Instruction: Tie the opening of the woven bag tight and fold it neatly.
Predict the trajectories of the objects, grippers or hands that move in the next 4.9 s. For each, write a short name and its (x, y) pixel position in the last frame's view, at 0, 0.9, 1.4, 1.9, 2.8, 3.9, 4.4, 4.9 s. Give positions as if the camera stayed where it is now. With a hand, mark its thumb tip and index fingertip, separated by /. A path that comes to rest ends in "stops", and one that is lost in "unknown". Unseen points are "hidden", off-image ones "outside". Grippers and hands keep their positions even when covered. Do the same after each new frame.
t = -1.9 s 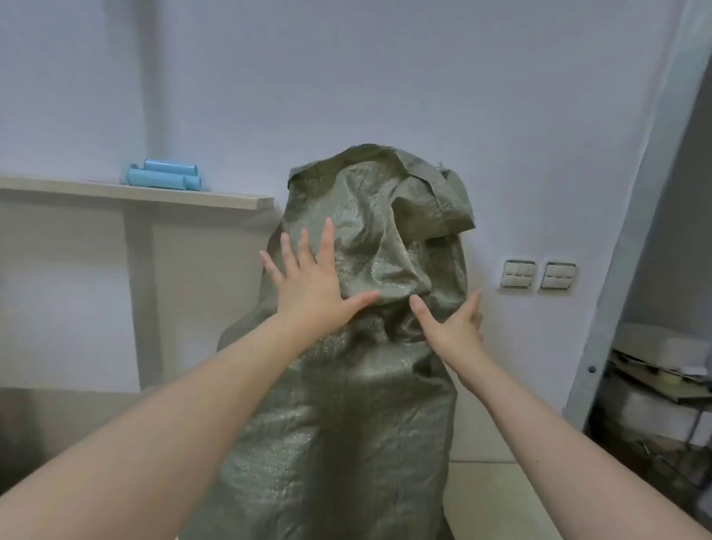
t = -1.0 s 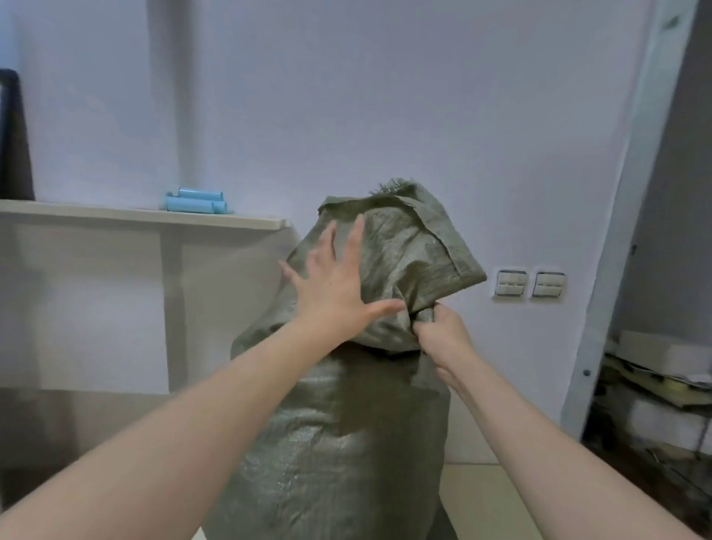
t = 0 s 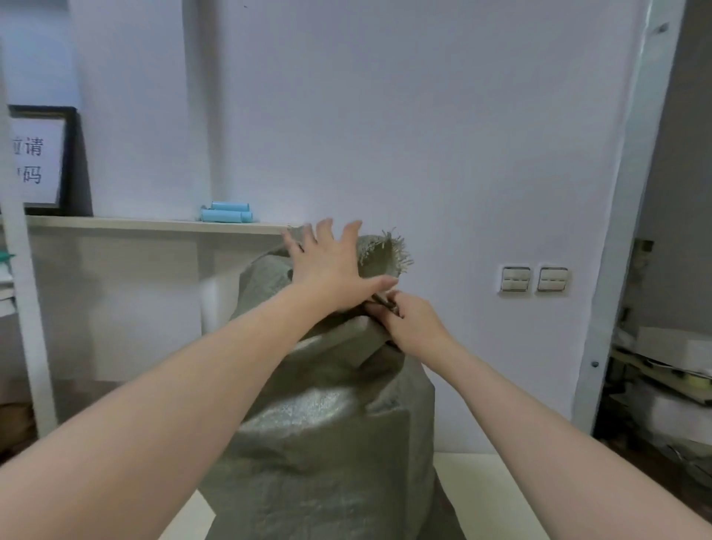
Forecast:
green woven bag: (328, 421) (342, 430) (340, 444) (319, 452) (462, 483) (377, 504) (373, 512) (376, 510)
left hand: (394, 275)/(355, 217) (422, 346)/(396, 248) (386, 296)/(373, 282) (337, 293)/(318, 293) (310, 360)/(294, 347) (292, 450)/(253, 446) (277, 463)/(244, 446) (244, 473)/(226, 481)
right hand: (365, 299)/(373, 311) (396, 298)/(386, 301) (426, 358)/(449, 381) (398, 372)/(398, 382) (464, 330)/(459, 342) (399, 408)/(442, 409) (468, 432)/(493, 456) (483, 433)/(485, 434)

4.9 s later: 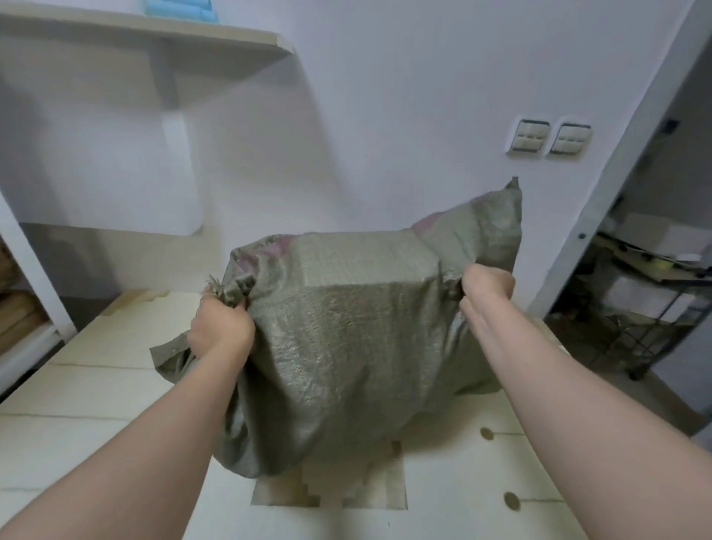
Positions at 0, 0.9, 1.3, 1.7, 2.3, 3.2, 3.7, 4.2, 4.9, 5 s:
green woven bag: (362, 332) (420, 237) (388, 266) (367, 286) (378, 286) (372, 292) (389, 238) stops
left hand: (235, 300)/(217, 306) (342, 306)/(345, 310) (285, 327)/(307, 340) (298, 164)/(282, 191) (339, 214)/(284, 200) (261, 217)/(261, 232) (286, 141)/(289, 145) (289, 165)/(285, 163) (302, 103)/(284, 112) (290, 115)/(281, 114)
right hand: (472, 273)/(474, 272) (373, 158)/(372, 165) (331, 195)/(330, 200) (333, 213)/(330, 218) (436, 188)/(467, 206) (414, 196)/(417, 213) (496, 181)/(486, 191) (493, 196)/(480, 204) (503, 71)/(500, 117) (494, 92)/(492, 117)

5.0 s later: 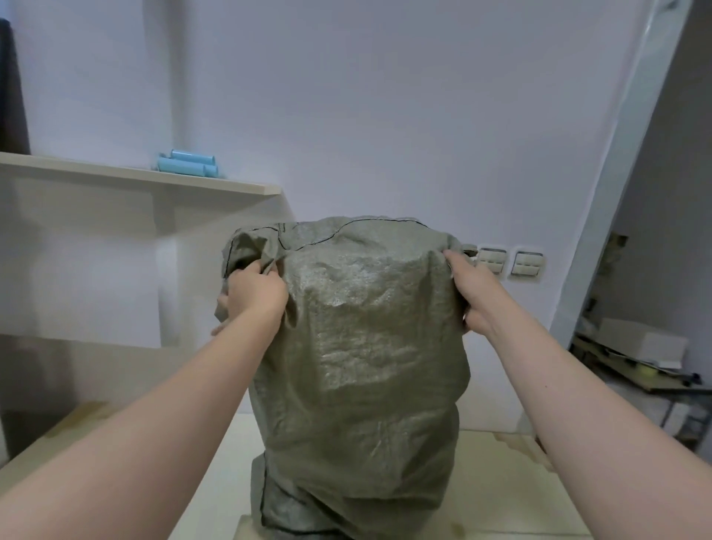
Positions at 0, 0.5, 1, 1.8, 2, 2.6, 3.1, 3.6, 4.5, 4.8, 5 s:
green woven bag: (356, 376) (358, 341) (358, 370) (355, 400) (366, 355) (375, 372) (362, 391) (371, 336) (375, 380) (368, 389) (365, 393)
left hand: (263, 260)/(257, 256) (287, 162)/(293, 155) (303, 207)/(283, 215) (332, 240)/(316, 245) (342, 137)/(339, 153) (355, 217)/(338, 225) (408, 245)/(380, 225) (350, 146)/(364, 129) (396, 247)/(372, 217) (404, 250)/(367, 234) (376, 248)/(351, 222)
right hand: (441, 248)/(445, 263) (497, 197)/(483, 201) (451, 231)/(448, 235) (419, 217)/(414, 237) (460, 132)/(445, 157) (400, 223)/(427, 200) (402, 246)/(401, 248) (436, 125)/(435, 150) (386, 251)/(422, 207) (404, 265)/(426, 267) (409, 263)/(418, 281)

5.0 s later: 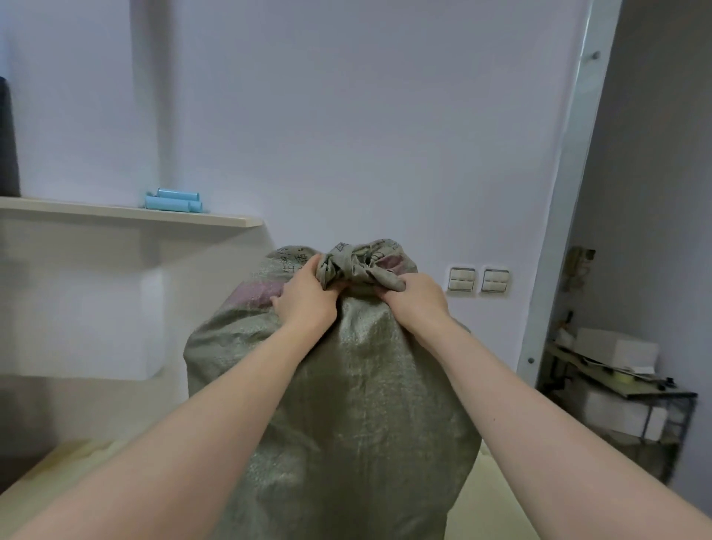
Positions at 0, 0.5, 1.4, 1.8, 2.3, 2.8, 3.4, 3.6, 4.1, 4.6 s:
green woven bag: (339, 406) (336, 363) (331, 390) (331, 368) (335, 380) (334, 393) (332, 395) (332, 350) (329, 370) (334, 385)
left hand: (345, 273)/(323, 251) (342, 211)/(332, 203) (331, 329)/(285, 260) (296, 229)/(314, 222) (357, 288)/(307, 226) (372, 304)/(348, 262) (328, 277)/(342, 256) (330, 209)/(349, 180) (338, 242)/(337, 226) (360, 288)/(327, 220)
right hand: (374, 285)/(383, 300) (387, 231)/(381, 238) (362, 279)/(361, 251) (370, 226)/(361, 199) (363, 274)/(370, 245) (364, 256)/(366, 258) (404, 274)/(399, 282) (414, 199)/(407, 197) (346, 231)/(373, 188) (370, 268)/(370, 247)

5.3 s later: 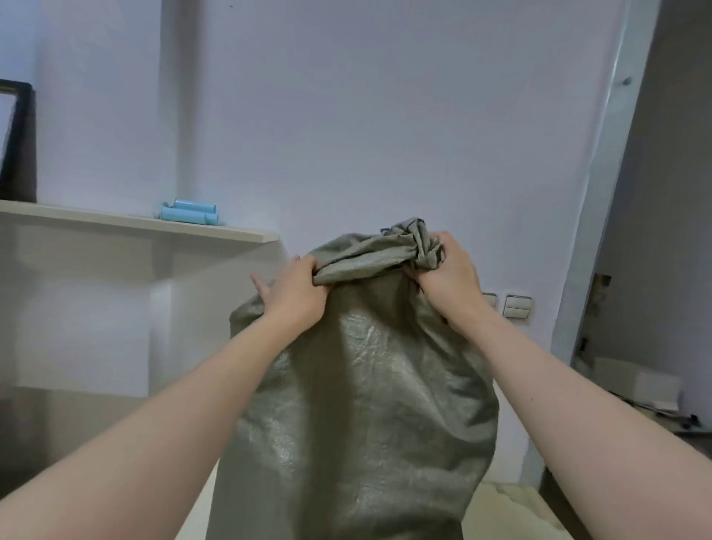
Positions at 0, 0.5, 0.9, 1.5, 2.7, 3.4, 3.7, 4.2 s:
green woven bag: (358, 401) (362, 414) (359, 415) (352, 431) (361, 421) (351, 438) (349, 397) (353, 420)
left hand: (321, 274)/(325, 276) (392, 302)/(338, 248) (389, 306)/(334, 237) (355, 365)/(348, 308) (426, 309)/(390, 235) (392, 330)/(355, 273) (372, 249)/(350, 215) (372, 310)/(379, 264)
right hand: (404, 262)/(415, 241) (384, 286)/(401, 293) (409, 301)/(418, 272) (372, 355)/(386, 295) (383, 264)/(376, 274) (431, 307)/(438, 321) (435, 244)/(433, 250) (361, 283)/(393, 238)

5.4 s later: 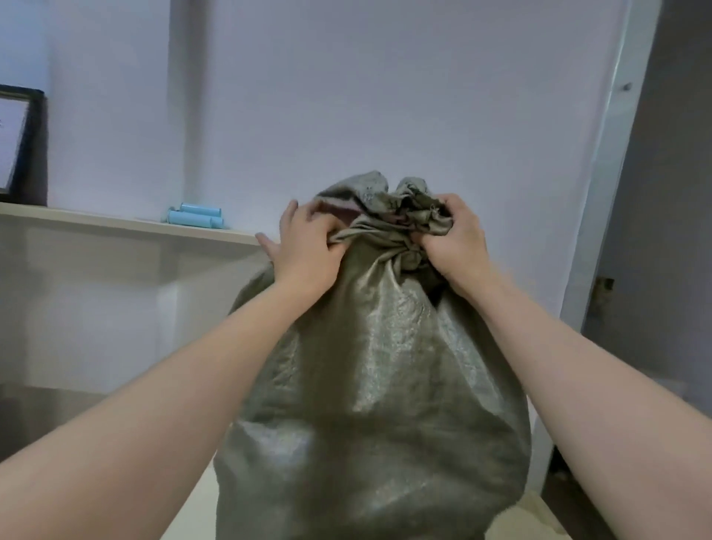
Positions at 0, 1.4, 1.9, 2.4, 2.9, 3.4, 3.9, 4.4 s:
green woven bag: (369, 379) (379, 425) (371, 407) (371, 419) (372, 426) (365, 434) (352, 375) (358, 397)
left hand: (350, 230)/(344, 229) (363, 322)/(352, 299) (360, 303)/(354, 274) (388, 298)/(380, 253) (395, 336)/(413, 276) (367, 329)/(313, 269) (329, 225)/(339, 220) (356, 283)/(350, 272)
right hand: (410, 230)/(419, 204) (419, 311)/(395, 270) (416, 297)/(396, 268) (422, 274)/(445, 237) (396, 268)/(441, 257) (395, 311)/(416, 263) (411, 225)/(427, 185) (427, 307)/(396, 274)

